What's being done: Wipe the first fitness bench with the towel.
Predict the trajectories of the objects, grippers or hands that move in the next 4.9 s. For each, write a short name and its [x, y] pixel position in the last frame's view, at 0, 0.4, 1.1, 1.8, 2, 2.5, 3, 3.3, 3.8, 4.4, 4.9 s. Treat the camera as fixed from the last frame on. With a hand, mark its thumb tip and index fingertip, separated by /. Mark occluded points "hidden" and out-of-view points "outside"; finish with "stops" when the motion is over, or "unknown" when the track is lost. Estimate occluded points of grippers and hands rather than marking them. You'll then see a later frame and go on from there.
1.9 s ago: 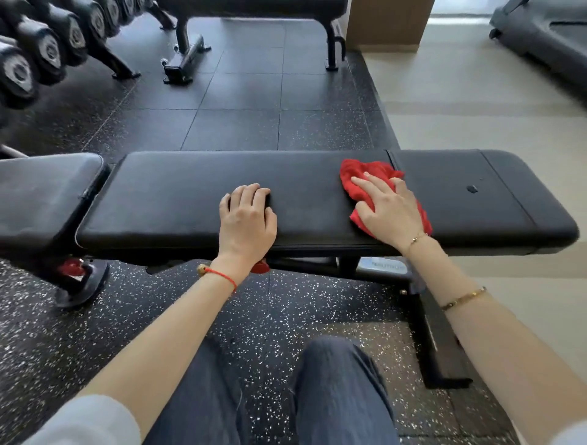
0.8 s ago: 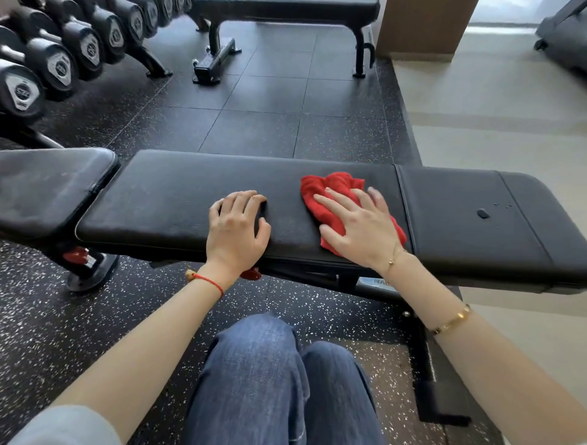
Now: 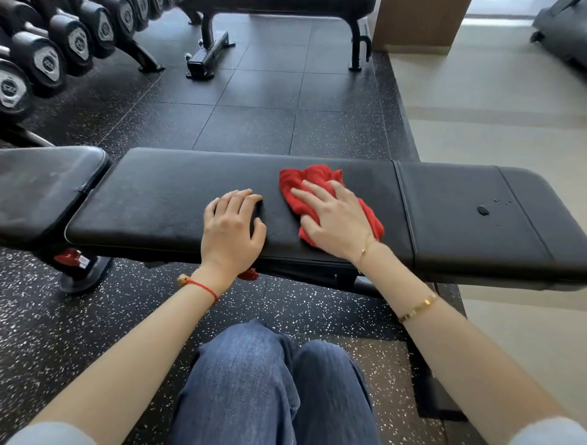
red towel: [328, 205] [368, 179] [336, 185] [332, 196] [345, 223] [304, 185] [374, 176] [311, 222] [351, 201] [427, 229] [447, 210]
left hand: [256, 219]/[255, 201] [256, 219]/[255, 200] [256, 219]/[255, 200] [255, 220]/[255, 201] [255, 220]/[255, 201] [254, 220]/[255, 200] [255, 220]/[256, 201] [254, 221]/[254, 201] [255, 221]/[256, 204] [253, 221]/[255, 203] [353, 216]/[350, 196]
right hand: [305, 216]/[297, 190] [341, 179]/[340, 159] [310, 189]/[305, 167] [307, 203]/[300, 179] [325, 235]/[311, 207] [282, 193]/[272, 173] [349, 174]/[346, 156] [288, 237]/[275, 210] [324, 207]/[318, 184] [406, 227]/[399, 204] [419, 203]/[418, 183]

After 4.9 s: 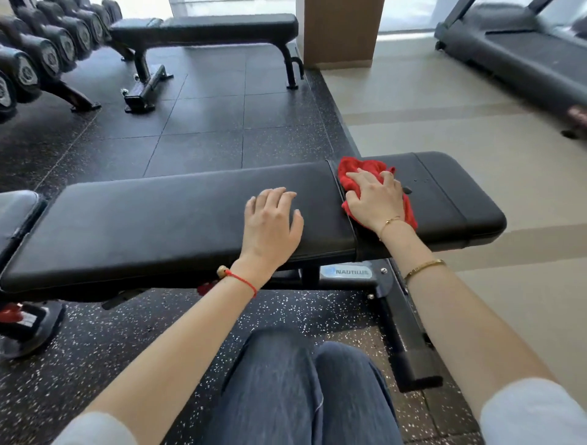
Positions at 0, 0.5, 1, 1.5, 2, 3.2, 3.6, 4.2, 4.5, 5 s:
red towel: [376, 193] [416, 191] [407, 202] [395, 204] [383, 179] [444, 182] [462, 199] [480, 201] [446, 169] [440, 185]
left hand: [294, 211]/[290, 194] [340, 217]/[333, 197] [339, 217]/[333, 198] [336, 217]/[334, 197] [334, 216]/[332, 199] [338, 211]/[335, 197] [342, 213]/[335, 198] stops
right hand: [352, 191]/[349, 174] [394, 188]/[394, 172] [397, 206]/[384, 186] [382, 215]/[363, 195] [365, 186]/[351, 170] [425, 184]/[416, 166] [450, 203]/[431, 183] [468, 204]/[450, 184] [427, 167]/[417, 153] [422, 188]/[408, 170]

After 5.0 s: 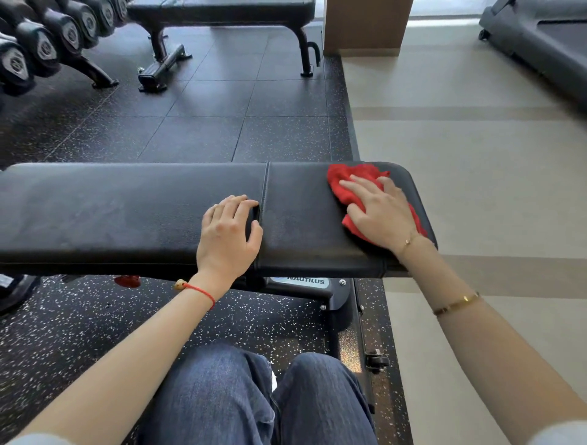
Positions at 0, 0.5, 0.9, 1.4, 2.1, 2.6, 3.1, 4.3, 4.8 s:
red towel: [372, 203] [322, 215] [289, 186] [338, 195] [373, 226] [374, 184] [338, 222] [212, 214] [159, 229]
left hand: [253, 222]/[251, 206] [251, 223]/[252, 206] [250, 223]/[251, 206] [248, 223]/[252, 206] [247, 225]/[252, 206] [249, 223]/[252, 206] [247, 223]/[248, 208] [96, 212]/[105, 201] [100, 216]/[105, 199]
right hand: [350, 204]/[342, 182] [306, 226]/[289, 201] [266, 190]/[259, 171] [310, 198]/[308, 176] [344, 231]/[339, 205] [352, 180]/[349, 164] [318, 226]/[307, 201] [194, 220]/[190, 194] [139, 242]/[136, 215]

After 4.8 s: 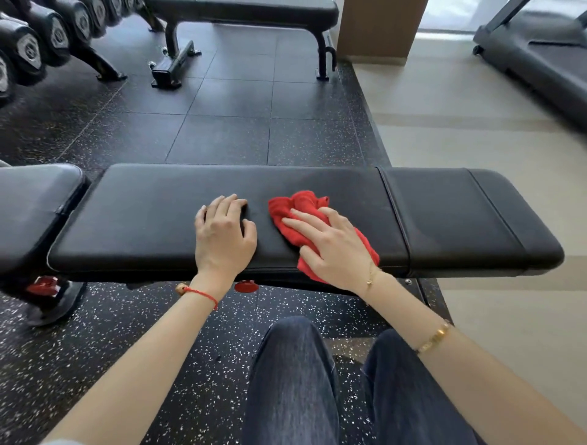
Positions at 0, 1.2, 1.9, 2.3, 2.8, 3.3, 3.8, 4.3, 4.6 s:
red towel: [319, 235] [383, 227] [336, 208] [296, 220] [366, 184] [415, 235] [438, 242] [435, 207] [490, 227]
left hand: [243, 222]/[241, 204] [243, 222]/[243, 206] [243, 221]/[242, 205] [244, 219]/[243, 206] [243, 220]/[244, 206] [261, 220]/[263, 208] [373, 224]/[374, 216] stops
right hand: [304, 248]/[287, 221] [363, 223]/[357, 203] [321, 208]/[307, 188] [277, 228]/[262, 205] [345, 181]/[344, 168] [397, 236]/[387, 210] [422, 247]/[405, 222] [415, 212]/[404, 190] [476, 228]/[459, 204]

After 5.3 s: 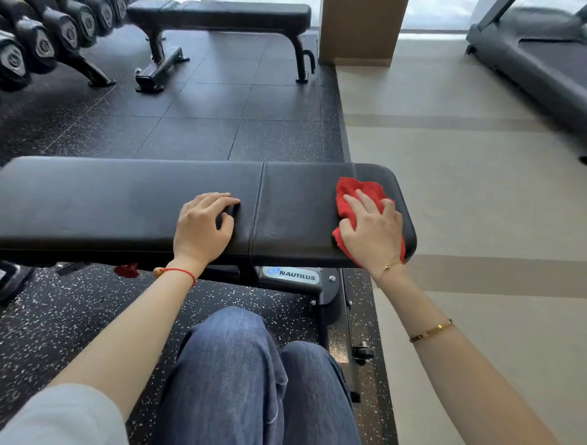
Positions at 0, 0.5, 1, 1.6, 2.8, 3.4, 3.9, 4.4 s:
red towel: [368, 220] [347, 181] [339, 223] [305, 218] [332, 219] [328, 224] [315, 223] [313, 219]
left hand: [223, 216]/[234, 204] [225, 214]/[234, 203] [223, 216]/[233, 203] [224, 215]/[234, 203] [253, 211]/[253, 198] [252, 212]/[253, 199] [252, 213]/[253, 198] [247, 211]/[250, 197]
right hand: [348, 219]/[348, 196] [325, 174]/[327, 162] [317, 228]/[309, 202] [281, 222]/[275, 200] [305, 222]/[300, 201] [327, 215]/[338, 208] [312, 217]/[327, 204] [309, 211]/[318, 195]

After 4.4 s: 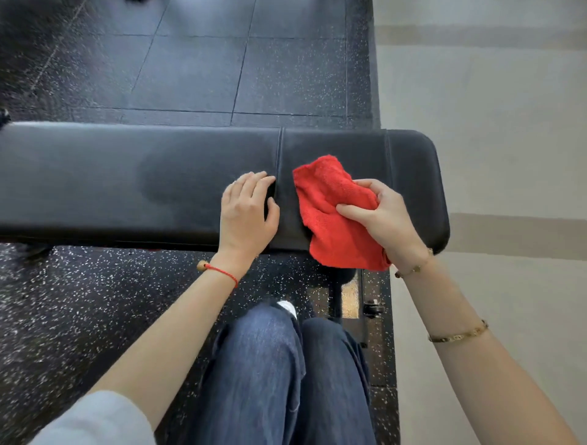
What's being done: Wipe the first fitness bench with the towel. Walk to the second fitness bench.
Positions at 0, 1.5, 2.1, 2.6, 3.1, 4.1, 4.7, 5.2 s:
red towel: [339, 216] hidden hidden hidden hidden outside outside outside

